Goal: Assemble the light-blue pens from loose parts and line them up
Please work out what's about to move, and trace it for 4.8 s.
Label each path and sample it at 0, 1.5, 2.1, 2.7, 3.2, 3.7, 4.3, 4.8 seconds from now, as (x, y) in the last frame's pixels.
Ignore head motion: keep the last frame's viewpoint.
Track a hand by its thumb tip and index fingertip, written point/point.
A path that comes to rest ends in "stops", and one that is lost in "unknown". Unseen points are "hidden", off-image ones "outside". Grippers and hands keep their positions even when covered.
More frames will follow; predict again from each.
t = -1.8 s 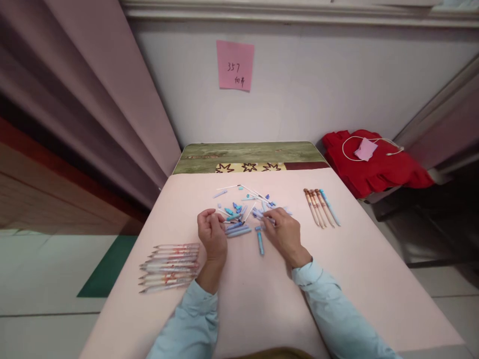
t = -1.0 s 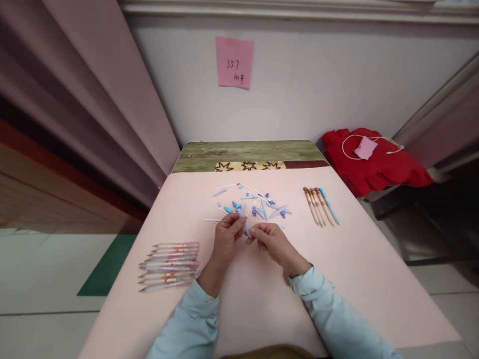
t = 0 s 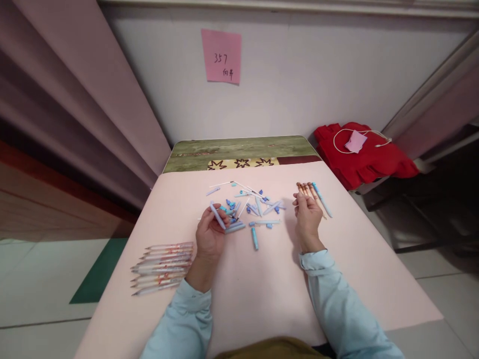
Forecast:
lavender pen barrel: (218, 216) (248, 267) (243, 243) (225, 210) (232, 214) (237, 226) (246, 234) (254, 253)
left hand: (217, 212)/(219, 207) (254, 265)/(259, 250) (247, 233)/(249, 224) (225, 210)/(224, 209) (231, 213)/(229, 210) (247, 225)/(246, 220) (248, 238)/(253, 230) (248, 237)/(247, 232)
right hand: (301, 193)/(294, 197) (255, 196)/(254, 198) (258, 200)/(259, 204) (252, 214)/(252, 213) (250, 217)/(251, 215) (280, 196)/(281, 194) stops

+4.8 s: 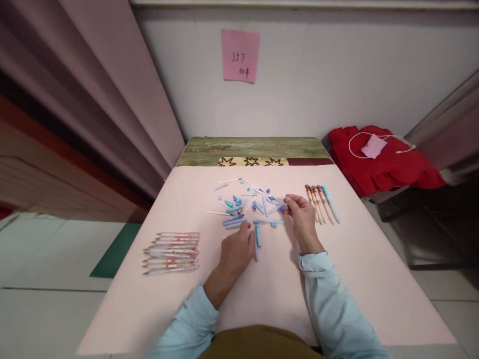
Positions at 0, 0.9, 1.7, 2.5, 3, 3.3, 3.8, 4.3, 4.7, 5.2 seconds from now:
light-blue upper pen barrel: hidden (234, 206) (254, 210) (256, 212) (256, 208) (250, 207) (258, 213) (255, 212) (259, 222) (256, 217)
left hand: (251, 233)/(250, 228) (234, 210)/(237, 210) (253, 208)/(254, 204) (257, 212)/(257, 207) (254, 210)/(254, 207) (252, 209)/(249, 205) (257, 214)/(258, 213) (252, 212)/(254, 214) (259, 222)/(259, 219) (255, 218)/(257, 215)
right hand: (285, 197)/(287, 197) (292, 195)/(293, 195) (269, 202)/(268, 202) (270, 200)/(269, 205) (267, 205)/(267, 209) (265, 206)/(266, 210) (263, 210)/(265, 213) (279, 199)/(275, 201) (257, 190)/(254, 191) (257, 189)/(257, 191)

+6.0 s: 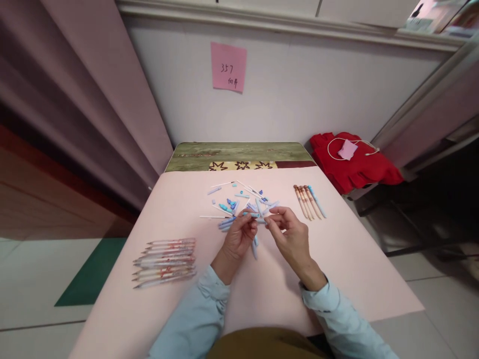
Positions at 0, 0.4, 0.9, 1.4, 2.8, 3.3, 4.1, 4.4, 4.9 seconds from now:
light-blue upper pen barrel: (257, 218) (257, 220) (259, 220) (260, 219) (259, 219) (245, 210) (234, 205) stops
left hand: (252, 215)/(251, 213) (256, 219)/(255, 215) (260, 221)/(261, 216) (262, 220)/(258, 217) (251, 216)/(250, 213) (242, 211)/(241, 208) (231, 206)/(237, 203) stops
right hand: (268, 220)/(271, 214) (271, 223)/(273, 216) (273, 226)/(272, 221) (274, 226)/(273, 221) (272, 216)/(272, 209) (285, 204)/(283, 201) (270, 224)/(270, 223) (283, 216)/(280, 215) (276, 223)/(274, 225)

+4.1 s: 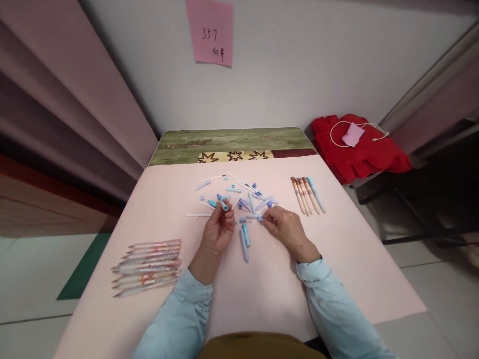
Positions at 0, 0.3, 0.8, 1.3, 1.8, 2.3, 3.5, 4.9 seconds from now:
light-blue upper pen barrel: (222, 203) (223, 204) (223, 204) (225, 203) (226, 204) (229, 205) (196, 199) (228, 211)
light-blue lower pen barrel: hidden hidden hidden hidden hidden hidden (248, 211) (261, 218)
light-blue pen barrel with turquoise end: (247, 234) (247, 234) (247, 234) (247, 234) (249, 240) (252, 236) (258, 232) (258, 232)
left hand: (220, 204)/(225, 201) (221, 205)/(224, 200) (221, 204)/(224, 201) (224, 205)/(225, 201) (225, 204)/(226, 202) (228, 205)/(226, 201) (193, 200)/(197, 189) (227, 212)/(226, 205)
right hand: (263, 222)/(263, 220) (277, 213)/(274, 212) (270, 220)/(268, 223) (251, 233)/(247, 229) (244, 255)/(243, 237) (245, 248)/(246, 233) (245, 212)/(244, 214) (265, 217)/(264, 215)

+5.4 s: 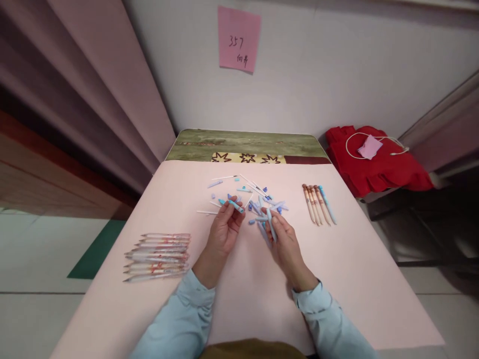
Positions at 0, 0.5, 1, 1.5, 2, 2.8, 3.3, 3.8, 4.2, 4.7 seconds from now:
light-blue upper pen barrel: (235, 205) (242, 210) (245, 211) (239, 208) (217, 201) (224, 207) (226, 207) (235, 209) (240, 210) (232, 207)
light-blue lower pen barrel: (271, 224) (272, 224) (270, 226) (270, 224) (250, 241) (249, 242) (249, 242) (249, 242) (249, 242) (251, 237)
white ink refill: (243, 207) (243, 207) (243, 207) (243, 207) (243, 207) (239, 210) (259, 201) (263, 211) (250, 215) (246, 215)
left hand: (233, 206)/(234, 199) (243, 210)/(241, 203) (246, 212)/(242, 204) (243, 210)/(239, 203) (213, 203)/(213, 194) (220, 202)/(221, 200) (223, 202)/(226, 202) (232, 206)/(235, 204) (235, 208)/(237, 205) (227, 205)/(229, 203)
right hand: (273, 218)/(263, 211) (269, 225)/(270, 223) (268, 227)/(267, 222) (268, 226)/(268, 221) (254, 243)/(253, 242) (240, 217)/(244, 218) (260, 202)/(263, 195) (277, 208)/(277, 212) (252, 219)/(254, 217) (259, 241)/(260, 240)

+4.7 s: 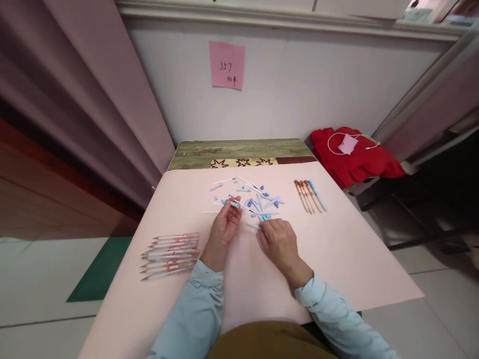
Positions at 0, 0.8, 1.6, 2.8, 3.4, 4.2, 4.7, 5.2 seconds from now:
light-blue upper pen barrel: (234, 203) (238, 204) (243, 207) (246, 207) (247, 207) (246, 207) (246, 207) (251, 201)
light-blue lower pen barrel: (254, 226) (268, 225) (259, 211) (267, 216) (265, 215) (263, 215) (262, 215) (265, 217)
left hand: (230, 202)/(231, 199) (233, 201)/(234, 199) (240, 203)/(242, 201) (247, 205)/(246, 204) (247, 204)/(246, 203) (246, 204)/(246, 202) (247, 204)/(246, 203) (256, 210)/(256, 212)
right hand: (262, 230)/(262, 230) (270, 227)/(269, 226) (261, 218)/(260, 218) (269, 218)/(265, 214) (269, 215)/(268, 220) (270, 215)/(268, 226) (266, 218)/(266, 227) (264, 219)/(264, 215)

